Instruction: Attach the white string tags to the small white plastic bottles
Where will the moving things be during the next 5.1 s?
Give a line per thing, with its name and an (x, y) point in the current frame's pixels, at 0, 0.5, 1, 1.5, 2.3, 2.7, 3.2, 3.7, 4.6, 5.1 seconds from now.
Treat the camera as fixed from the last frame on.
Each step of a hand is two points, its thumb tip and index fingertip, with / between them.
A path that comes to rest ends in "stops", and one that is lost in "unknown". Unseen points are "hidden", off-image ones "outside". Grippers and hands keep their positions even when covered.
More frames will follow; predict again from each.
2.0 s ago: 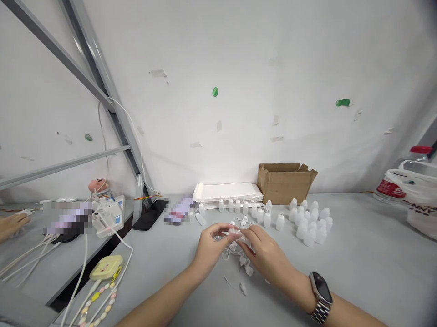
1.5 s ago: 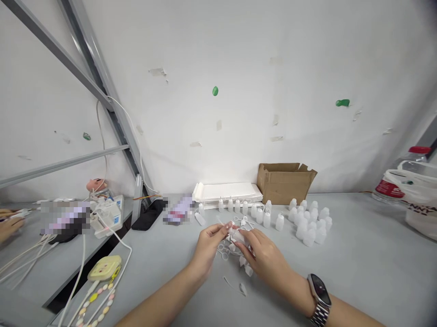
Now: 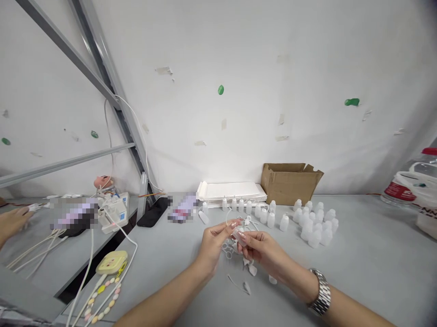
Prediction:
small white plastic bottle: (239, 234) (240, 234) (241, 231) (242, 235) (244, 233) (244, 234) (241, 229) (241, 234) (248, 218) (249, 217)
white string tag with cap: (232, 227) (233, 227) (234, 225) (237, 228) (237, 227) (237, 227) (234, 223) (235, 227) (218, 249) (218, 249)
left hand: (235, 223)/(241, 224) (235, 224)/(244, 226) (234, 221)/(243, 222) (237, 223)/(247, 227) (237, 223)/(245, 221) (240, 227)/(246, 229) (232, 217)/(242, 221) (235, 222)/(245, 224) (206, 220)/(212, 214) (210, 231)/(217, 226)
right hand: (239, 235)/(240, 247) (242, 234)/(244, 250) (242, 236)/(241, 236) (246, 232)/(247, 249) (248, 227)/(248, 242) (247, 228)/(247, 246) (243, 230)/(239, 239) (244, 232)/(242, 246) (256, 217)/(246, 228) (257, 217)/(247, 229)

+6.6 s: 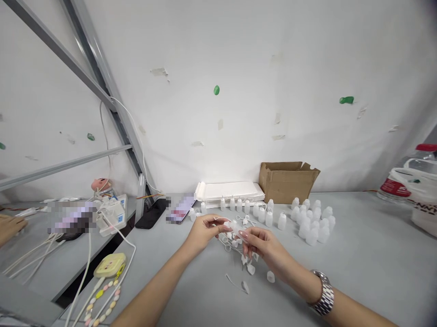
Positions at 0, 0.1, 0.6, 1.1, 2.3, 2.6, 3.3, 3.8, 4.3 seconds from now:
left hand: (231, 228)/(231, 223) (231, 229)/(232, 223) (234, 231)/(233, 222) (231, 234)/(233, 226) (232, 223)/(236, 220) (231, 223)/(235, 219) (230, 223)/(234, 220) (231, 223)/(235, 221) (235, 228)/(238, 233)
right hand: (241, 231)/(241, 243) (240, 234)/(241, 243) (244, 238)/(243, 236) (245, 240)/(242, 236) (245, 227)/(242, 240) (240, 234)/(245, 241) (241, 232)/(242, 247) (239, 234)/(241, 242) (248, 230)/(245, 228)

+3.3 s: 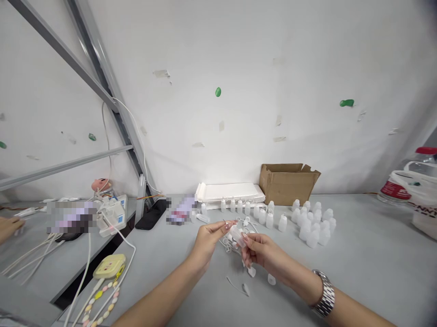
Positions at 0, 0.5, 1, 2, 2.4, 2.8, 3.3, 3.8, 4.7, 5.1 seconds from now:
small white plastic bottle: (238, 236) (239, 234) (241, 226) (240, 231) (238, 237) (239, 227) (241, 223) (238, 229) stops
white string tag with cap: (231, 229) (233, 229) (233, 221) (233, 227) (232, 231) (234, 221) (234, 218) (229, 225) (229, 224) (232, 229)
left hand: (231, 224)/(235, 221) (232, 224)/(236, 222) (236, 229)/(239, 234) (233, 224)/(235, 225) (233, 226)/(238, 227) (229, 220)/(235, 221) (224, 216)/(226, 215) (222, 217)/(224, 217) (224, 218)/(226, 219) (227, 219)/(229, 226)
right hand: (242, 234)/(243, 248) (240, 236)/(242, 244) (248, 231)/(245, 229) (246, 239)/(243, 233) (242, 237)/(241, 245) (246, 230)/(244, 240) (248, 225)/(245, 227) (245, 235)/(243, 234) (245, 235)/(244, 236) (246, 237)/(245, 237)

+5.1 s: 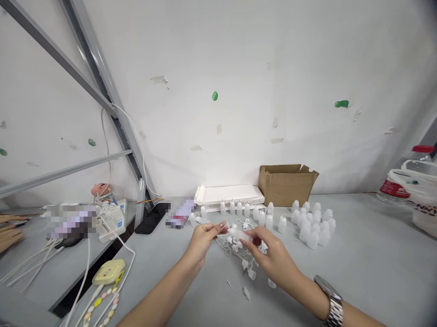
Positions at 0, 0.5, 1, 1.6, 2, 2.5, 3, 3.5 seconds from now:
small white plastic bottle: (240, 234) (239, 238) (241, 227) (237, 231) (232, 232) (204, 219) (202, 223) hidden
white string tag with cap: (231, 232) (230, 234) (233, 223) (230, 227) (227, 229) (203, 213) hidden hidden
left hand: (226, 222)/(228, 229) (229, 228)/(229, 234) (222, 216)/(228, 223) (228, 222)/(227, 227) (237, 230)/(238, 229) (207, 223)/(203, 211) (202, 226)/(201, 219) (203, 223)/(191, 219)
right hand: (245, 240)/(245, 239) (244, 241)/(245, 244) (248, 225)/(247, 234) (244, 232)/(243, 239) (242, 234)/(239, 242) (246, 231)/(243, 238) (248, 237)/(245, 240) (251, 238)/(246, 240)

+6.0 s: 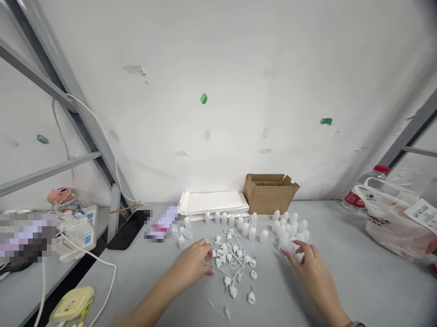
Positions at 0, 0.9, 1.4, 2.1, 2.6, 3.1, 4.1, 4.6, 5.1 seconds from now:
small white plastic bottle: (283, 242) (237, 233) (220, 259) (222, 257) (223, 260) (223, 264) (225, 263) (221, 264) (221, 260)
white string tag with cap: (218, 262) (212, 250) (210, 243) (216, 248) (217, 252) (218, 256) (219, 255) (216, 254) (215, 251)
left hand: (211, 269)/(212, 261) (212, 249)/(213, 251) (210, 238)/(210, 239) (217, 244)/(218, 243) (216, 245)/(222, 246) (220, 249)/(228, 252) (216, 248)/(225, 252) (215, 246)/(225, 252) (215, 245)/(224, 248)
right hand: (286, 247)/(293, 243) (236, 228)/(234, 227) (217, 263)/(215, 267) (219, 258)/(220, 260) (224, 266)/(221, 258) unknown

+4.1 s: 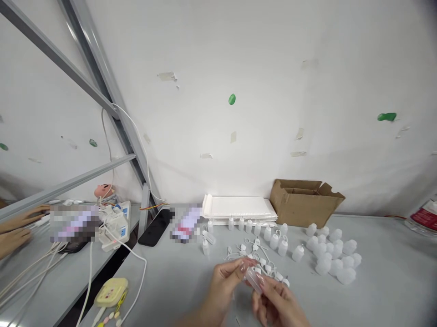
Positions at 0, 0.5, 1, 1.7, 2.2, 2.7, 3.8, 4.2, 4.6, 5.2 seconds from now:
small white plastic bottle: (255, 280) (251, 281) (250, 276) (252, 280) (252, 280) (251, 278) (264, 265) (260, 266) (246, 275) (253, 280)
white string tag with cap: (249, 270) (246, 269) (245, 265) (248, 269) (247, 267) (247, 267) (240, 265) (241, 256) (239, 254) (247, 267)
left hand: (246, 262)/(255, 267) (245, 260)/(255, 268) (245, 258)/(253, 263) (247, 260)/(256, 264) (245, 256)/(255, 261) (246, 257)/(255, 266) (234, 266)/(243, 263) (242, 256)/(245, 253) (239, 250)/(241, 248) (246, 259)/(247, 260)
right hand: (259, 278)/(250, 290) (250, 293)/(249, 280) (256, 276)/(244, 281) (253, 280)/(244, 290) (252, 280)/(246, 274) (252, 281)/(243, 283) (270, 273)/(259, 277) (266, 274)/(255, 275) (252, 279)/(245, 291) (260, 276)/(248, 291)

